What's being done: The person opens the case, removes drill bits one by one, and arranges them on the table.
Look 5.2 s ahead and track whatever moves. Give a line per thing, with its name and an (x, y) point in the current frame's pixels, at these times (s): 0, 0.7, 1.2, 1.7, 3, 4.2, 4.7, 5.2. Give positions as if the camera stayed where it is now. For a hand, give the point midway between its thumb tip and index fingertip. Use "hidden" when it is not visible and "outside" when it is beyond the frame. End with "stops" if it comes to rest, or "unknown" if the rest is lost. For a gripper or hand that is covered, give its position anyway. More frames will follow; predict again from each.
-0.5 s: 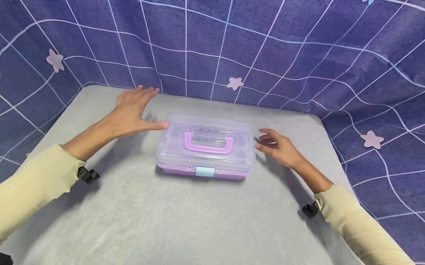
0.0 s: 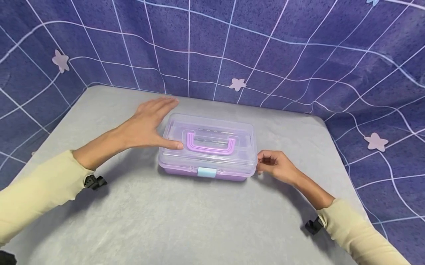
left hand: (175, 122) (185, 133) (189, 137) unknown
right hand: (251, 167) (236, 186) (221, 186) (204, 178) (201, 179) (220, 197) (235, 182) (253, 155)

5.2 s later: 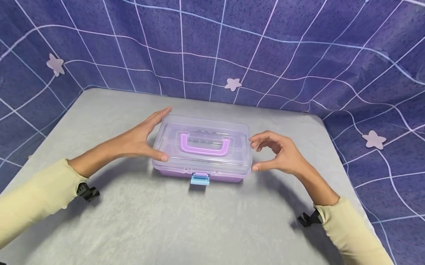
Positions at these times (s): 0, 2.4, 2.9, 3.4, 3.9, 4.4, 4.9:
purple plastic case with clear lid: (203, 148) (203, 141) (204, 133) stops
right hand: (248, 155) (249, 117) (247, 106) (245, 103) (242, 106) stops

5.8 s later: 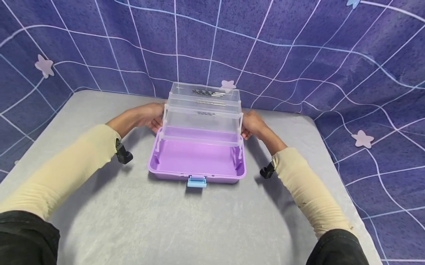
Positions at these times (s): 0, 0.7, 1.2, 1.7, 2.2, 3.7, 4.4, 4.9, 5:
left hand: (166, 110) (164, 112) (162, 111) (157, 114) (155, 122) (167, 146) stops
right hand: (234, 119) (235, 122) (236, 123) (239, 117) (244, 105) (222, 93) stops

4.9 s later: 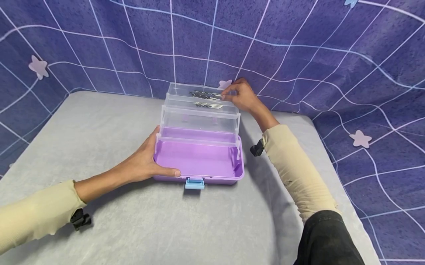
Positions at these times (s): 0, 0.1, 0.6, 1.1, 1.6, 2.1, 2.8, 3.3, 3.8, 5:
dark metal drill bit: (209, 93) (211, 92) (215, 89) (219, 88) (227, 87) (238, 87) (254, 96) (261, 108) (259, 113) (259, 116)
right hand: (219, 95) (221, 94) (224, 90) (227, 89) (237, 87) (248, 89) (264, 98) (269, 108) (267, 112) (266, 118)

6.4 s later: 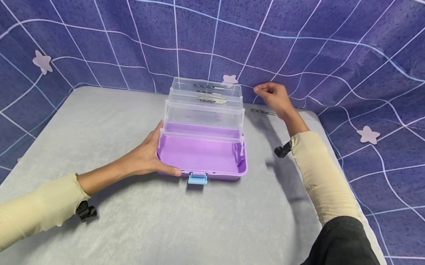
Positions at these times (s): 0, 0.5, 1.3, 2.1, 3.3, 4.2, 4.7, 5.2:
dark metal drill bit: (209, 87) (209, 87) (209, 87) (212, 89) (228, 83) (240, 85) (247, 87) (256, 90)
right hand: (250, 90) (232, 85) (219, 90) (222, 90) (237, 85) (250, 87) (257, 90) (266, 93)

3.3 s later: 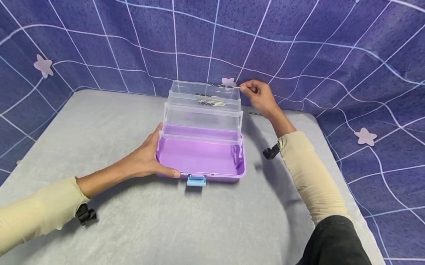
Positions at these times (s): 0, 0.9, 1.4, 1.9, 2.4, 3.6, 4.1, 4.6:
dark metal drill bit: (226, 86) (238, 88) (245, 90) (254, 93) (259, 101) (262, 117) stops
right hand: (236, 88) (248, 90) (255, 92) (264, 95) (267, 103) (268, 118) stops

